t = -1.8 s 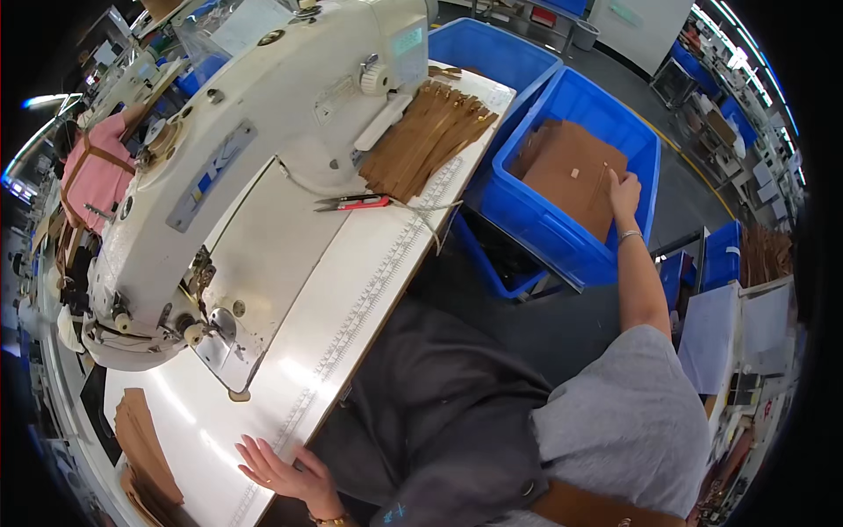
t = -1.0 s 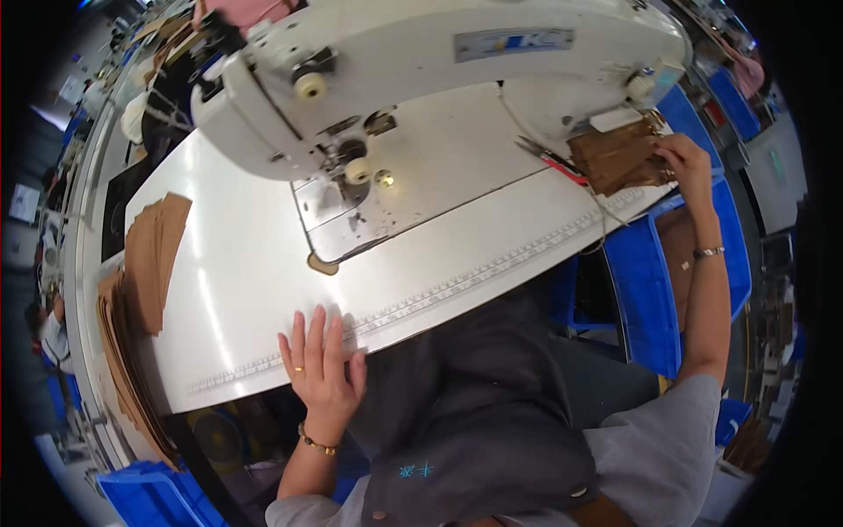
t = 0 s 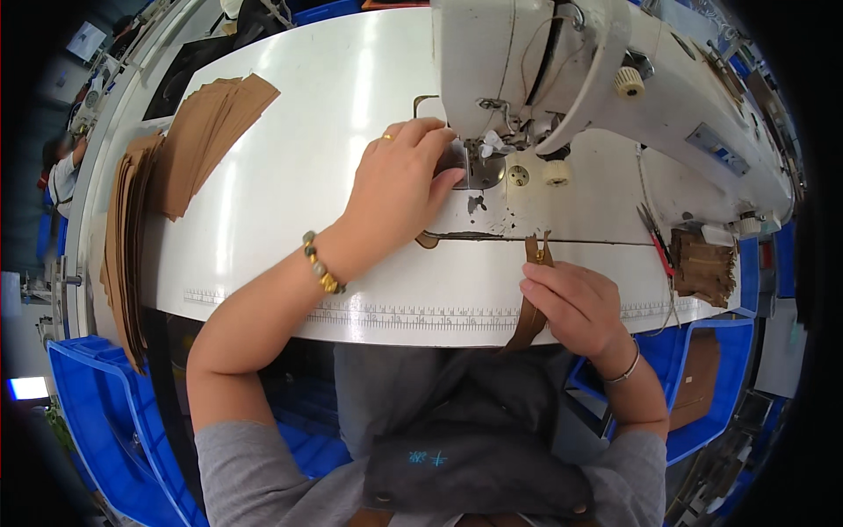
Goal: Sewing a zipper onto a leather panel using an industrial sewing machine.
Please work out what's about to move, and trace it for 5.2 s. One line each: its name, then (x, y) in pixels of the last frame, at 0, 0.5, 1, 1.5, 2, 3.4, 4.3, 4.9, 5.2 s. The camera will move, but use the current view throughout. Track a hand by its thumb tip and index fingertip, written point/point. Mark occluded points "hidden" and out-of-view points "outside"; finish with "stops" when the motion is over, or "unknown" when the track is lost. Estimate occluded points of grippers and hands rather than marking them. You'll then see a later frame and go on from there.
brown zipper with gold teeth: (535, 294) (532, 298) (538, 287) (527, 291) (528, 294) (538, 290) (540, 288) (542, 276) (540, 333)
small brown fabric pocket lining: (221, 140) (221, 140) (221, 140) (228, 125) (229, 129) (485, 270) (495, 270) (501, 259) (502, 252)
left hand: (457, 178)/(446, 153) (415, 178)/(420, 149) (452, 153)/(448, 132) (191, 154)/(187, 162) (178, 171)/(179, 165) (427, 240)/(427, 227) (460, 251)/(469, 188) (464, 234)/(471, 180) (444, 351)/(468, 323)
right hand: (531, 298)/(528, 283) (531, 297)/(526, 281) (536, 274)/(528, 256) (542, 268)/(523, 245) (542, 266)/(524, 246) (498, 226)/(482, 198) (509, 220)/(492, 195) (511, 198)/(490, 178) (508, 284)/(478, 265)

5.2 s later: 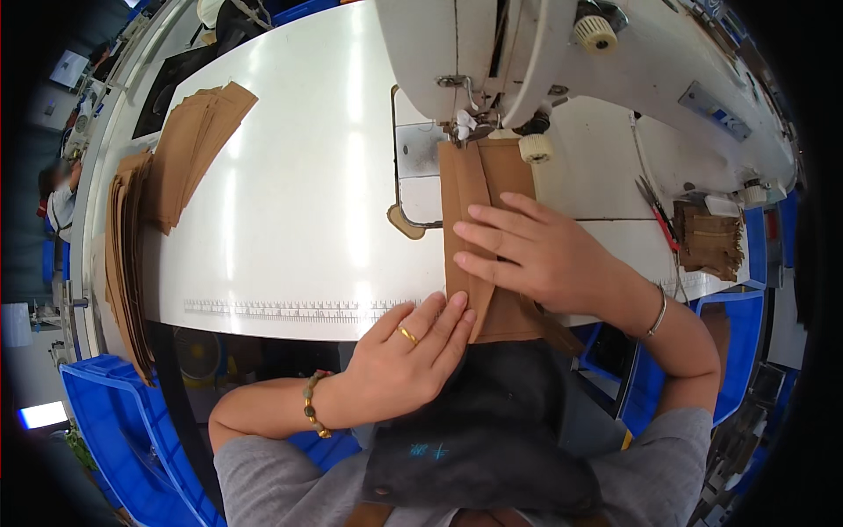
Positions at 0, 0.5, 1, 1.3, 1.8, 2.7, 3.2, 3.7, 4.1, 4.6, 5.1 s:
brown zipper with gold teeth: (540, 319) hidden hidden hidden (486, 265) (478, 243) (477, 246) (479, 251) (480, 251) (487, 245) (487, 239)
small brown fabric pocket lining: (493, 237) (492, 234) (496, 237) (497, 235) (501, 239) (496, 242) (495, 245) (498, 253) (498, 254) (502, 250) (504, 245)
left hand: (442, 343)/(463, 313) (433, 355)/(453, 341) (459, 234)/(461, 184) (464, 267)/(461, 194) (459, 273)/(448, 218) (469, 280)/(445, 180) (467, 279)/(446, 178) (470, 290)/(450, 185) (472, 285)/(449, 179) (478, 278)/(456, 173) (478, 271)/(455, 168)
right hand: (503, 270)/(470, 253) (494, 364)/(472, 325) (485, 369)/(472, 330) (482, 379)/(470, 331) (486, 240)/(479, 223) (477, 210)/(464, 180) (483, 217)/(469, 184) (486, 236)/(474, 199) (486, 238)/(473, 192) (489, 232)/(476, 186) (490, 224)/(478, 183)

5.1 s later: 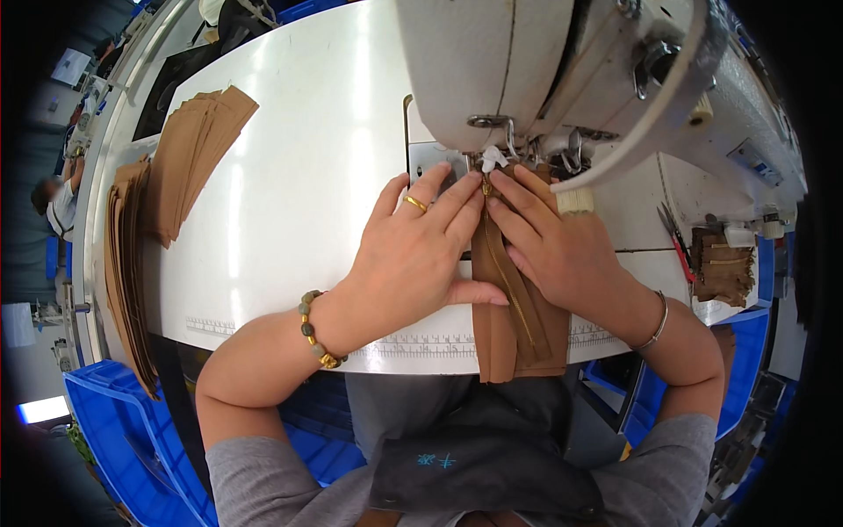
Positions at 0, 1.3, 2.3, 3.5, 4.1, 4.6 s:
brown zipper with gold teeth: (503, 267) (490, 260) (488, 262) (495, 244) stops
left hand: (492, 300)/(473, 191) (467, 345)/(496, 298) (472, 355)/(489, 310) (118, 288)/(106, 284) (117, 297)/(114, 287) (120, 309)/(115, 283)
right hand: (506, 249)/(495, 207) (511, 353)/(511, 335) (496, 384)/(509, 377) (500, 317)/(490, 203) stops

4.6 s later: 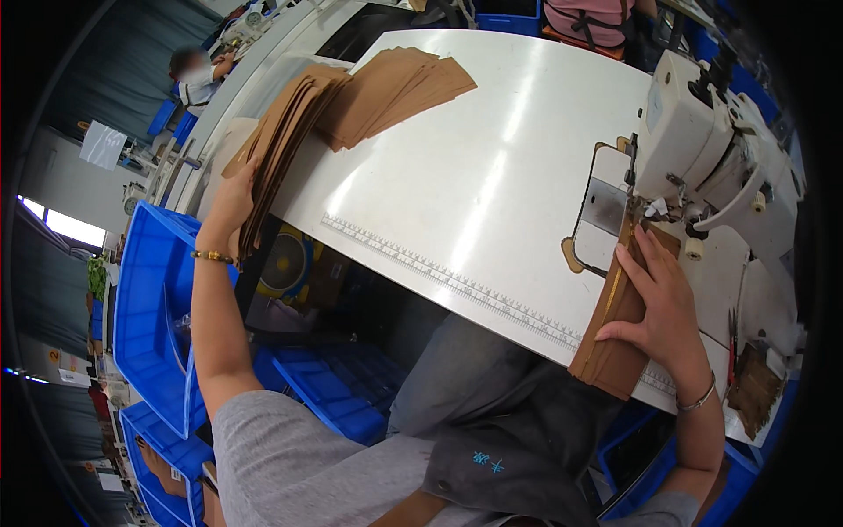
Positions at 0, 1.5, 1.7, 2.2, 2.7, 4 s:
brown zipper with gold teeth: (616, 279) hidden hidden hidden hidden (605, 295)
small brown fabric pocket lining: (630, 303) (623, 369) (627, 371) hidden hidden hidden
large brown leather panel with slot: (261, 150) (564, 321) (563, 335) (565, 336) (568, 332) (581, 283)
left hand: (249, 177)/(255, 154) (570, 410)/(607, 342) (579, 355)/(628, 309) (592, 298)/(615, 245) (588, 270)/(620, 237) (591, 270)/(614, 225)
right hand: (595, 340)/(624, 248) (602, 314)/(622, 246) (615, 304)/(621, 254) (593, 324)/(619, 254) (591, 334)/(620, 261) (595, 333)/(620, 255)

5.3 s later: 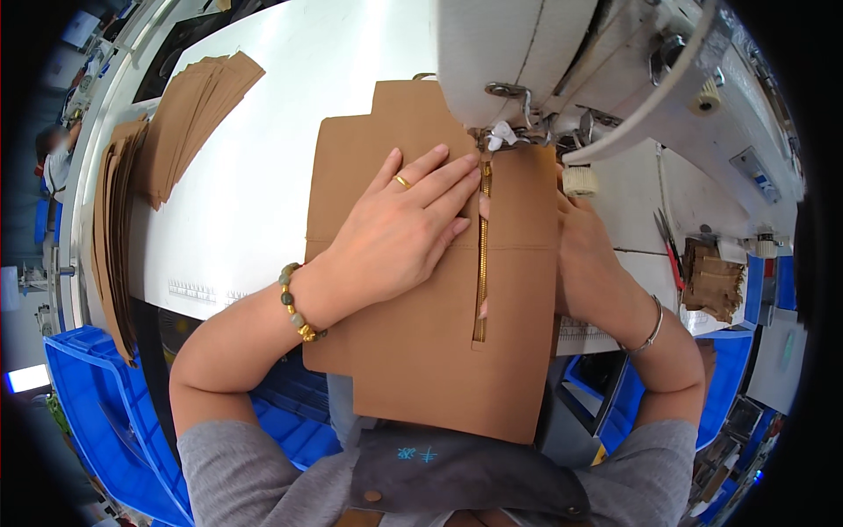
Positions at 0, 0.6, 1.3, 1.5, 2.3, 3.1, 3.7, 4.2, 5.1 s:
small brown fabric pocket lining: hidden hidden hidden (558, 294) (556, 305) (556, 306) (556, 306) (560, 266) (559, 282)
left hand: (455, 220)/(476, 172) (452, 219)/(475, 169) (463, 214)/(475, 172) (467, 219)/(476, 172) (470, 235)/(473, 173) (468, 232)/(473, 169) (467, 233)/(472, 170) (468, 229)/(472, 166) (463, 239)/(481, 195)
right hand: (498, 268)/(485, 203) (504, 264)/(487, 206) (504, 261)/(484, 204) (529, 250)/(520, 220) (488, 252)/(494, 181) (490, 250)/(493, 180) (490, 250)/(494, 185) (590, 129)/(584, 122) (510, 198)/(519, 161)

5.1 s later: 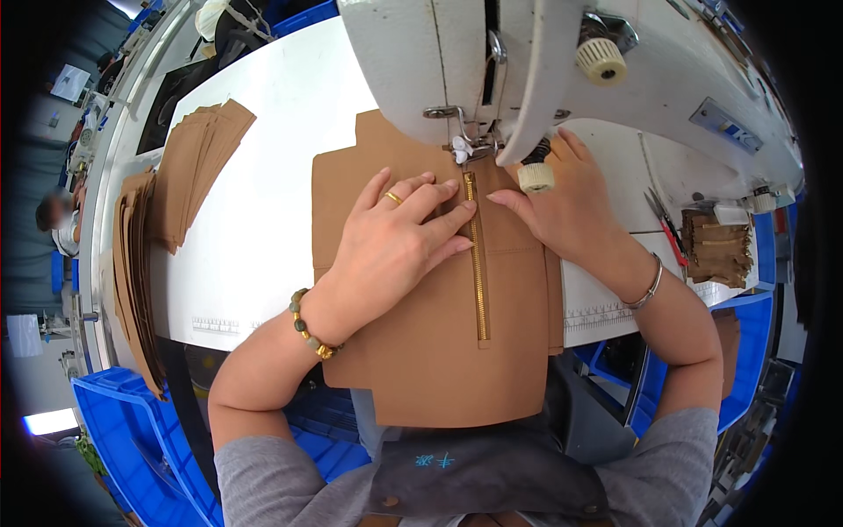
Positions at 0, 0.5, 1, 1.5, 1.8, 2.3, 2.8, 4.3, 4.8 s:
brown zipper with gold teeth: (478, 256) (477, 254) (479, 244) (478, 232) (476, 227) (475, 220) (474, 203) (476, 222) (475, 230)
small brown fabric pocket lining: (555, 277) (554, 292) (555, 289) (555, 280) (554, 277) (549, 234) (529, 236) (550, 243) (551, 244)
large brown leather panel with slot: (432, 261) (431, 261) (431, 251) (431, 241) (429, 236) (429, 234) (423, 250) (430, 234) (431, 240)
left hand: (457, 248)/(468, 204) (462, 267)/(470, 205) (465, 253)/(468, 194) (465, 241)/(464, 184) (465, 237)/(463, 181) (470, 382)/(476, 308) (440, 288)/(410, 331) (484, 391)/(477, 325) (467, 330)/(458, 240)
right hand: (498, 203)/(501, 166) (482, 231)/(482, 191) (484, 229)/(480, 185) (484, 219)/(484, 178) (485, 213)/(484, 176) (530, 263)/(538, 239) (503, 337)/(500, 321) (559, 325)/(567, 323) (496, 348)/(493, 326)

